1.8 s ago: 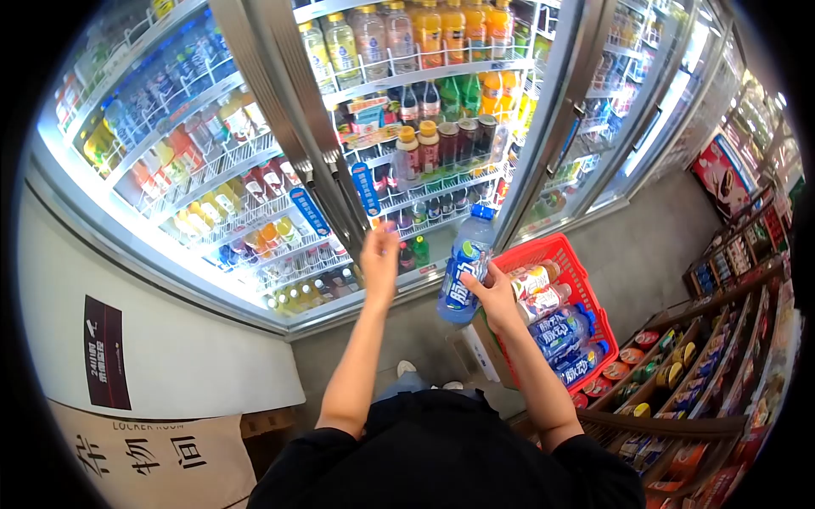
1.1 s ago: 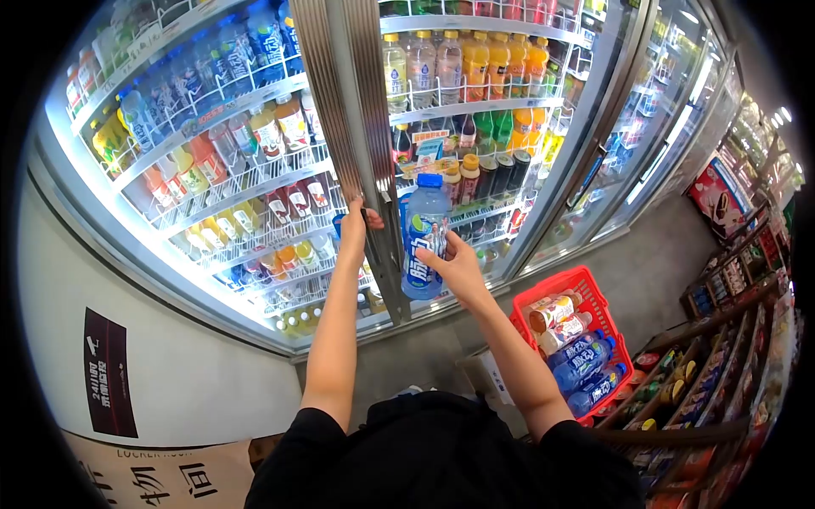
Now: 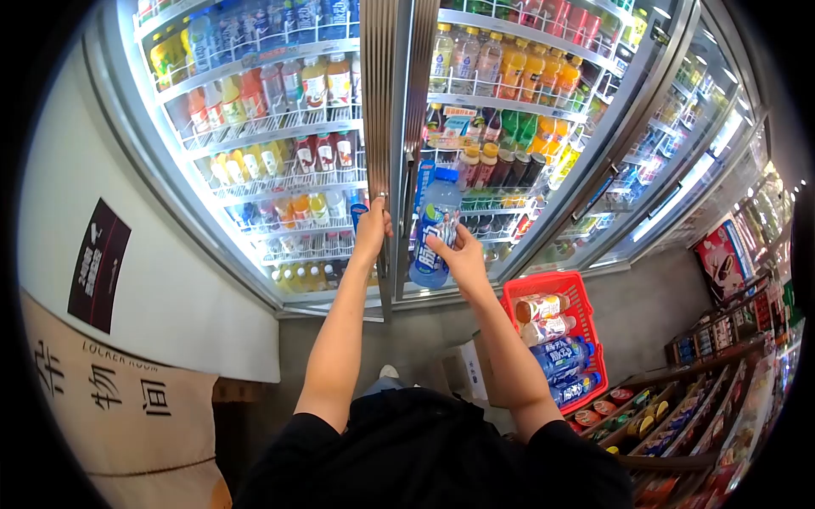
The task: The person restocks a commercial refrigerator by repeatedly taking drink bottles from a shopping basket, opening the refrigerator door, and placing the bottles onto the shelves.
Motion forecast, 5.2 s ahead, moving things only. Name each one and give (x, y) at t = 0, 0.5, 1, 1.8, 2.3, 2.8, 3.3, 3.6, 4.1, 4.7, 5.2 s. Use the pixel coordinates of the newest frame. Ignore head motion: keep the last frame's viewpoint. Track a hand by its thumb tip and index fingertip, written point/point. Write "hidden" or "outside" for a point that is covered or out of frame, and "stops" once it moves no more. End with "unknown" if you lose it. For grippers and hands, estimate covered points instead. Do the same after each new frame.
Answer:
blue sports drink bottle: (436, 229) (415, 293) (409, 315) (301, 248) (259, 220) (266, 169) (279, 93) (265, 72) outside stops
glass refrigerator door: (270, 146) (252, 260) (87, 249) stops
left hand: (378, 197)/(383, 225) (329, 314)/(344, 318) (354, 296)/(355, 283) (278, 304)/(255, 269) (262, 253)/(252, 221) (266, 201)/(259, 178) (285, 126)/(278, 108) (273, 104)/(257, 86) (261, 19)/(246, 3) (267, 18)/(256, 2) (267, 22)/(258, 5)
right hand: (431, 238)/(439, 226) (410, 303)/(416, 279) (405, 327)/(411, 299) (304, 268)/(309, 235) (263, 249)/(272, 210) (273, 198)/(283, 159) (284, 120)/(299, 87) (268, 96)/(280, 61) (258, 19)/outside stops

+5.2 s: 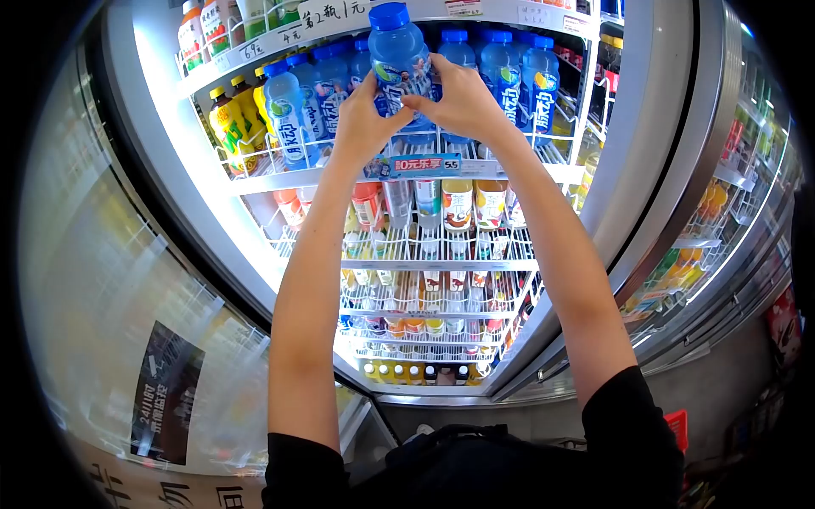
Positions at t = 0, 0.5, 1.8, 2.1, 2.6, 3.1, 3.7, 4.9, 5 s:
blue sports drink bottle: (402, 66) (409, 88) (425, 100) stops
blue sports drink bottle: (650, 495) (650, 495) (650, 495) (650, 495) (650, 495) (650, 495) (650, 495) (676, 482) (674, 482)
left hand: (411, 112)/(388, 73) (412, 129)/(381, 96) (507, 275)/(504, 248) (558, 331)/(561, 310) (607, 408)/(613, 392) (603, 472)/(611, 461) (652, 501)/(660, 490) (673, 498)/(672, 477) (668, 496)/(669, 474)
right hand: (405, 101)/(426, 66) (411, 116)/(437, 100) (541, 306)/(547, 263) (610, 369)/(598, 340) (636, 432)/(631, 407) (631, 482)/(632, 464) (679, 507)/(680, 496) (678, 496)/(688, 486) (677, 493)/(688, 481)

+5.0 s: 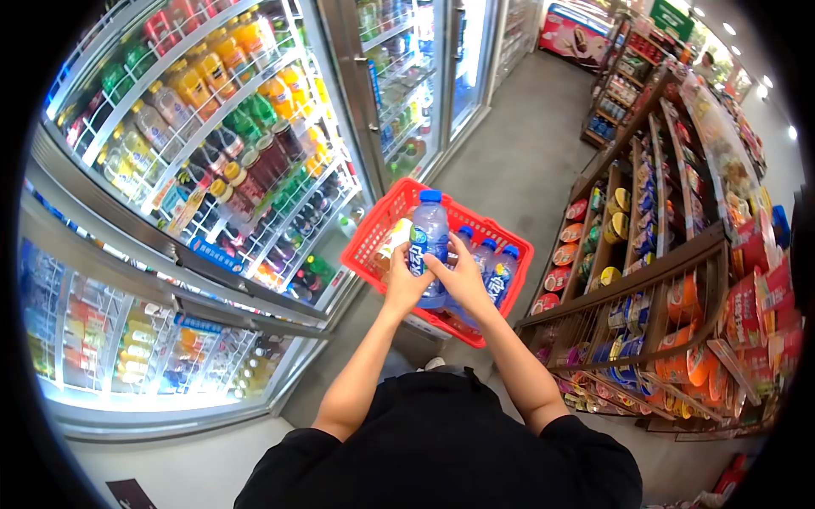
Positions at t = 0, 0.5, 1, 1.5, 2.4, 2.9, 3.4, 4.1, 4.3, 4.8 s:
blue sports drink bottle: (429, 247) (338, 248) (216, 256) (181, 274) (223, 313) (243, 377) (230, 423) (173, 412) (164, 424) (132, 413)
glass refrigerator door: (153, 344) (153, 344) (153, 344) (68, 346) (78, 386) (134, 496) hidden hidden hidden hidden
left hand: (436, 266)/(413, 246) (343, 274)/(318, 248) (189, 284)/(182, 284) (159, 274)/(182, 276) (175, 310)/(191, 329) (211, 416)/(234, 427) (240, 485)/(233, 484) (191, 446)/(172, 426) (192, 467)/(167, 446) (160, 428)/(133, 405)
right hand: (425, 259)/(449, 231) (328, 259)/(335, 231) (209, 270)/(214, 239) (177, 289)/(179, 257) (223, 331)/(221, 290) (247, 390)/(235, 353) (238, 439)/(218, 394) (182, 427)/(165, 381) (175, 437)/(155, 393) (148, 431)/(127, 385)

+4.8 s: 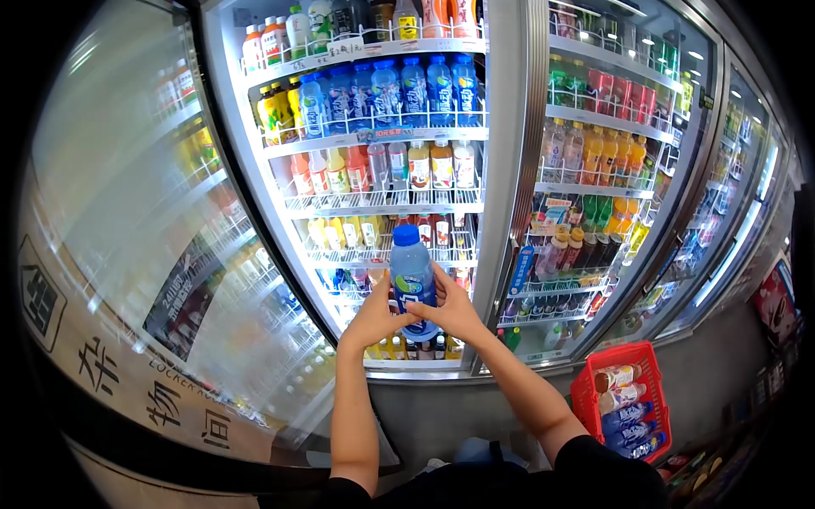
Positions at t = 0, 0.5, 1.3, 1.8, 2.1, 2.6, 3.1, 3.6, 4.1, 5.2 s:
blue sports drink bottle: (413, 282) (389, 234) (420, 96) (417, 76) (412, 74) (415, 81) (415, 84) (429, 95) stops
left hand: (417, 319)/(402, 275) (397, 265)/(381, 235) (422, 117)/(403, 94) (413, 95)/(399, 75) (413, 98)/(399, 78) (421, 99)/(400, 82) (414, 112)/(403, 96) (427, 181)/(421, 169) (453, 222)/(452, 209) (564, 371)/(568, 368)
right hand: (411, 309)/(426, 263) (391, 260)/(401, 219) (423, 115)/(434, 84) (412, 91)/(431, 66) (409, 89)/(426, 67) (408, 93)/(433, 79) (408, 98)/(432, 88) (433, 166)/(439, 149) (502, 221)/(500, 211) (622, 396)/(626, 389)

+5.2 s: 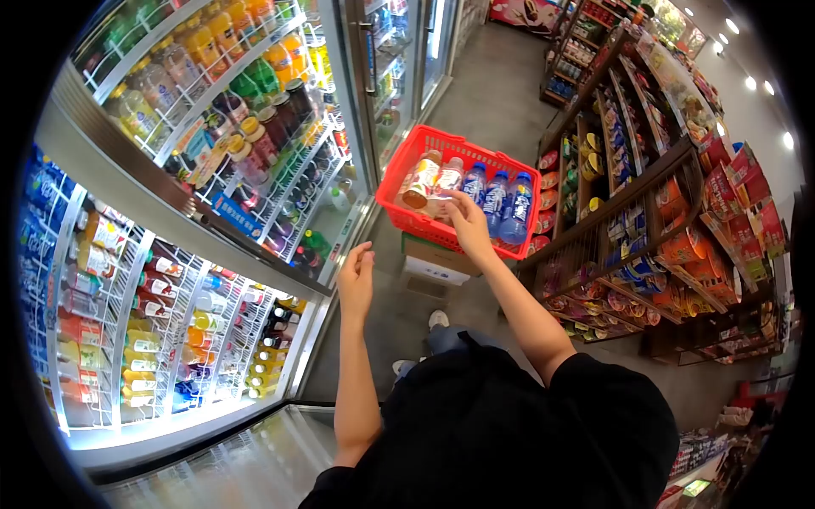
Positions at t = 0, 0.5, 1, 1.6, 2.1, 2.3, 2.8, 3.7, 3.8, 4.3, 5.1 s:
blue sports drink bottle with yellow fruit label: (516, 210) (520, 207) (519, 206) (508, 201) (414, 191) (357, 212) (262, 245) (227, 238) (230, 244) (249, 244) (267, 259)
glass refrigerator door: (223, 471) (223, 471) (223, 471) (223, 471) (223, 471) (223, 471) (223, 471) (100, 346) (103, 345) (112, 352) (143, 378)
left hand: (368, 253)/(369, 243) (490, 214)/(487, 206) (525, 228)/(503, 206) (509, 210)/(507, 209) (438, 218)/(402, 203) (364, 230)/(349, 224) (262, 261)/(251, 260) (181, 237)/(201, 251) (183, 238)/(204, 248) (182, 240)/(206, 241) (236, 307)/(260, 318)
right hand: (448, 204)/(444, 193) (531, 191)/(538, 184) (529, 203)/(536, 193) (518, 190)/(527, 181) (419, 193)/(418, 162) (361, 213)/(355, 183) (264, 249)/(250, 213) (228, 248)/(225, 206) (229, 254)/(227, 211) (252, 255)/(244, 210) (280, 271)/(258, 224)

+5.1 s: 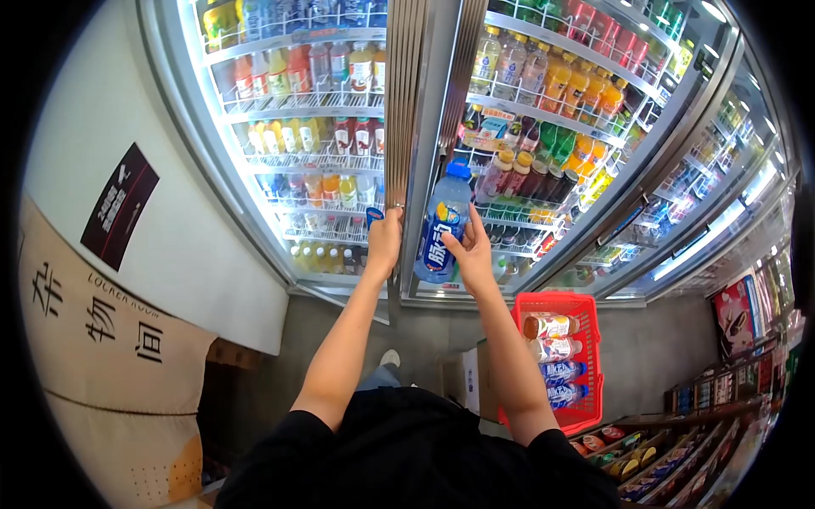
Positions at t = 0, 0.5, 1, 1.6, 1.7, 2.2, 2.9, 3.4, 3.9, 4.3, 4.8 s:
blue sports drink bottle with yellow fruit label: (443, 223) (378, 276) (353, 267) (282, 204) (268, 205) (307, 147) (369, 22) outside outside outside outside
glass refrigerator door: (306, 140) (259, 209) (125, 191) stops
left hand: (394, 210)/(392, 233) (288, 324)/(277, 328) (323, 255)/(321, 239) (269, 207)/(265, 183) (257, 210)/(255, 186) (296, 154)/(298, 129) (368, 32)/(364, 15) outside outside outside outside
right hand: (442, 235)/(467, 204) (378, 291)/(398, 245) (352, 285)/(372, 237) (283, 227)/(291, 172) (271, 229)/(280, 174) (304, 172)/(327, 134) (373, 45)/(393, 9) outside outside outside (409, 4)/outside

